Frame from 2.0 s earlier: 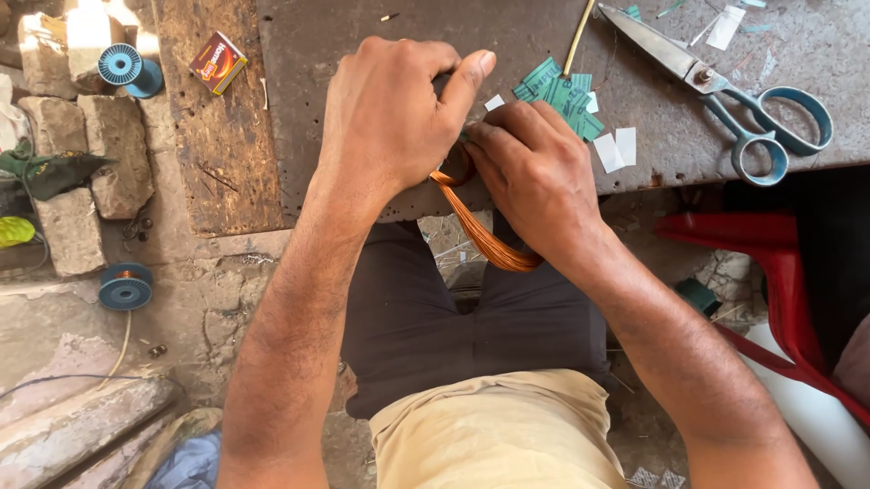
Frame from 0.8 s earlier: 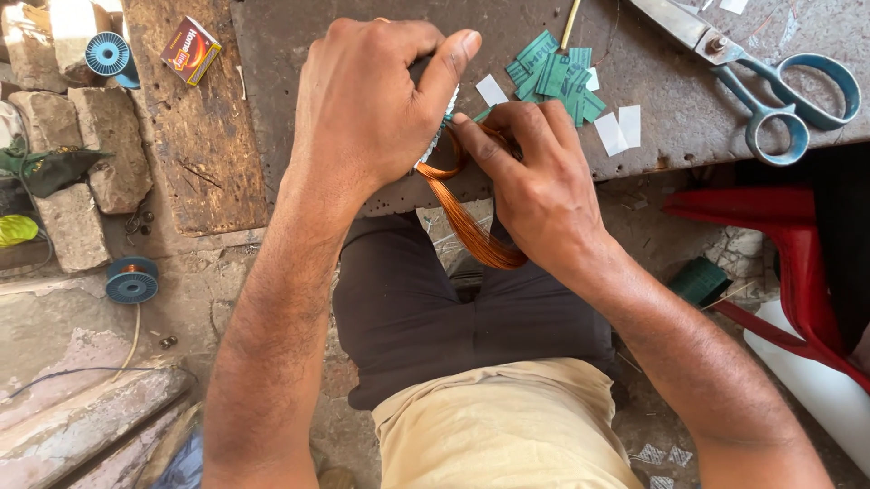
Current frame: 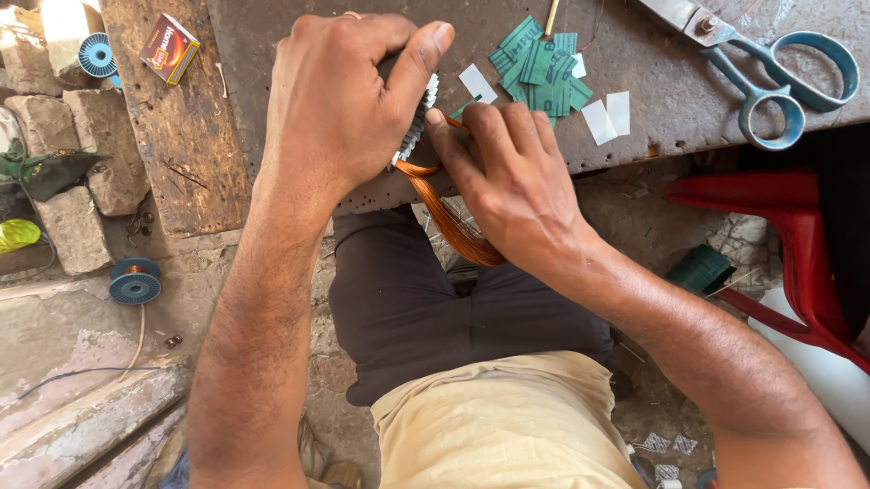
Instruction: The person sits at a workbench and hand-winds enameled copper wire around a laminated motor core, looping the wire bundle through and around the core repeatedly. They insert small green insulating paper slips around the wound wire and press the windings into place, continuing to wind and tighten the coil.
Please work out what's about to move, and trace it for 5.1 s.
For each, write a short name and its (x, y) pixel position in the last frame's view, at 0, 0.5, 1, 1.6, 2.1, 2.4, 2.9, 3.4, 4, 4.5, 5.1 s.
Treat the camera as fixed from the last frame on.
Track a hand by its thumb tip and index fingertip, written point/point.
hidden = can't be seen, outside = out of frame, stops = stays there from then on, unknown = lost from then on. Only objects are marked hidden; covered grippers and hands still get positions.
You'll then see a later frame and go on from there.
laminated motor core: (394, 106) (387, 127) (381, 137) (384, 138) (378, 146) (377, 147) (375, 151) (368, 159) (374, 153) stops
copper wire coil: (449, 215) (443, 226) (442, 231) (464, 218) (459, 209) (436, 218) (431, 224) (425, 223) (420, 224) (421, 227) (450, 217)
left hand: (438, 30)/(421, 55) (359, 52)/(375, 40) (360, 113)/(388, 61) (379, 108)/(406, 69) (351, 111)/(359, 94) (346, 110)/(354, 94) (346, 111)/(353, 95) (346, 124)/(359, 104) (350, 113)/(365, 99) (346, 112)/(361, 98) (346, 111)/(352, 85)
right hand: (470, 156)/(436, 111) (476, 165)/(437, 119) (472, 168)/(432, 121) (523, 180)/(477, 147) (499, 191)/(472, 165) (437, 221)/(405, 184) (417, 217)/(405, 193) (422, 220)/(396, 195) (408, 226)/(383, 194) (421, 226)/(394, 199) (554, 249)/(555, 221)

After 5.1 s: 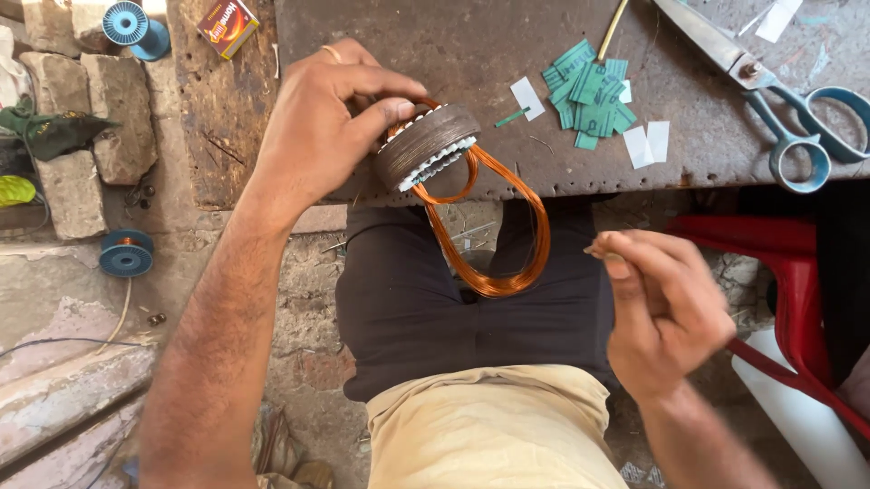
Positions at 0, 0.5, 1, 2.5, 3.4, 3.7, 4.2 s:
laminated motor core: (427, 148) (440, 135) (437, 162) (425, 153) (424, 160) (426, 160) (414, 175)
copper wire coil: (489, 220) (513, 218) (515, 221) (475, 219) (500, 163) (499, 160) (482, 168)
left hand: (405, 106)/(414, 82) (487, 134)/(477, 96) (487, 183)/(486, 160) (454, 178)/(473, 157) (482, 175)/(481, 168) (484, 171)/(476, 167) (358, 106)/(362, 107)
right hand: (592, 261)/(597, 235) (557, 262)/(544, 252) (588, 263)/(558, 254) (489, 278)/(461, 266) (466, 221)/(463, 197) (462, 215)/(466, 194) (460, 221)/(459, 202)

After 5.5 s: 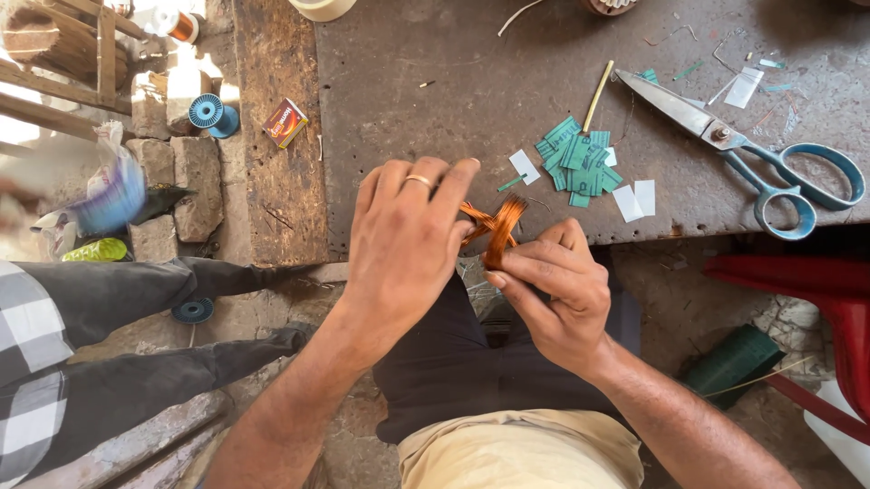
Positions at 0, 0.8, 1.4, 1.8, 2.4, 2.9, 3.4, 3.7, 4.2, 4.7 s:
laminated motor core: (432, 231) (425, 224) (424, 216) (423, 225) (419, 225) stops
copper wire coil: (500, 228) (483, 220) (476, 206) (472, 209) (464, 207) stops
left hand: (466, 228)/(469, 161) (423, 237)/(397, 184) (412, 225)/(427, 207) (416, 238)/(428, 227) (417, 240)/(422, 225) (418, 243)/(419, 227) (417, 245)/(418, 230) (412, 245)/(418, 226) (413, 246)/(418, 228) (406, 239)/(415, 223)
right hand: (491, 276)/(497, 262) (467, 260)/(464, 243) (460, 244)/(456, 233) (459, 253)/(463, 248) (459, 256)/(449, 237) (450, 257)/(446, 237) stops

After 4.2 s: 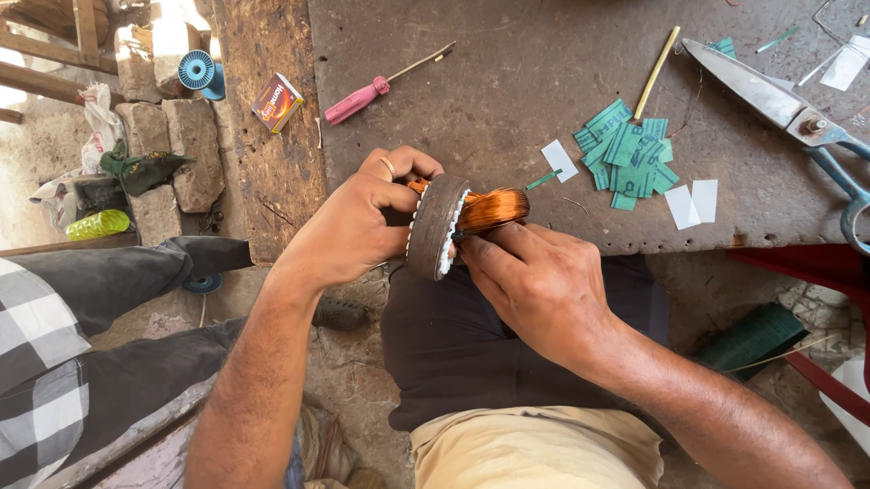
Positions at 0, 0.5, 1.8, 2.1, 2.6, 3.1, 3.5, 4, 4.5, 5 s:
laminated motor core: (438, 227) (434, 226) (434, 227) (433, 230) (433, 224) (421, 236) (431, 227) (431, 231) (428, 226) (434, 224)
copper wire coil: (492, 209) (488, 208) (482, 203) (479, 204) (474, 200) (460, 226) (473, 204) (470, 212) stops
left hand: (430, 246)/(436, 225) (422, 240)/(433, 221) (409, 236)/(422, 222) (407, 241)/(417, 226) (403, 234)/(400, 227) (397, 230)/(393, 223) (409, 231)/(402, 226) (400, 223)/(393, 223) (407, 213)/(411, 185) (403, 204)/(414, 180)
right hand: (471, 260)/(468, 242) (468, 262)/(470, 246) (472, 255)/(473, 241) (472, 258)/(470, 237) (480, 260)/(479, 226) (487, 279)/(465, 254) (495, 265)/(466, 242) (492, 272)/(462, 249) stops

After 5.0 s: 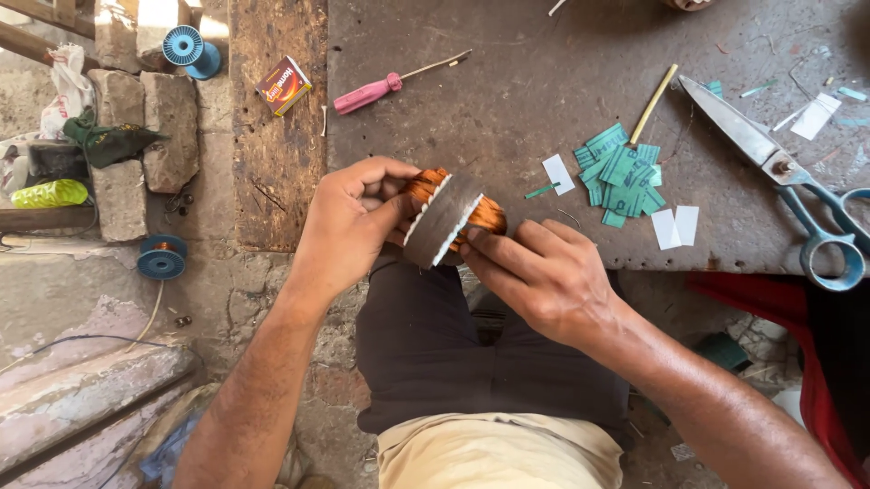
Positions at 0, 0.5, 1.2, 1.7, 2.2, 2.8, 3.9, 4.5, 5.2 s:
green insulating paper slip: hidden hidden (591, 197) (559, 251) (506, 317) (504, 350) (468, 248) (466, 240) (465, 239)
left hand: (407, 199)/(419, 176) (401, 199)/(410, 172) (409, 201)/(412, 171) (373, 227)/(352, 192) (491, 329)/(494, 303) (501, 361)/(495, 341) (448, 238)/(445, 183) stops
right hand: (493, 275)/(472, 251) (504, 279)/(497, 265) (567, 238)/(578, 204) (562, 273)/(558, 252) (523, 336)/(524, 316) (515, 366)/(524, 343) (480, 265)/(484, 247) (477, 256)/(487, 241) (475, 260)/(482, 239)

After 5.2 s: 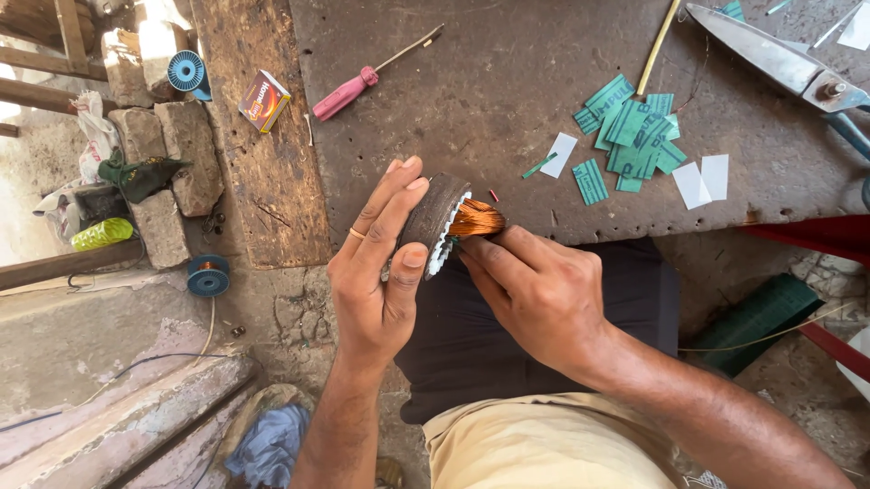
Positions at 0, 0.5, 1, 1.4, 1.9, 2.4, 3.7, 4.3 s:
laminated motor core: (436, 224) (438, 225) (439, 224) (438, 226) (437, 223) (446, 214) (452, 202) (453, 204)
copper wire coil: (477, 219) (479, 225) (480, 223) (479, 224) (479, 222) (485, 212) (500, 230) (489, 222)
left hand: (419, 247)/(419, 183) (422, 251)/(423, 187) (423, 249)/(421, 185) (420, 249)/(422, 186) (420, 246)/(421, 183) (426, 219)/(430, 161) (486, 190)/(438, 155) (426, 205)/(426, 163)
right hand: (468, 261)/(471, 239) (482, 269)/(502, 262) (478, 257)/(489, 253) (494, 278)/(464, 243) (498, 280)/(462, 236) (485, 260)/(488, 237) (492, 219)/(515, 175) (500, 205)/(499, 178)

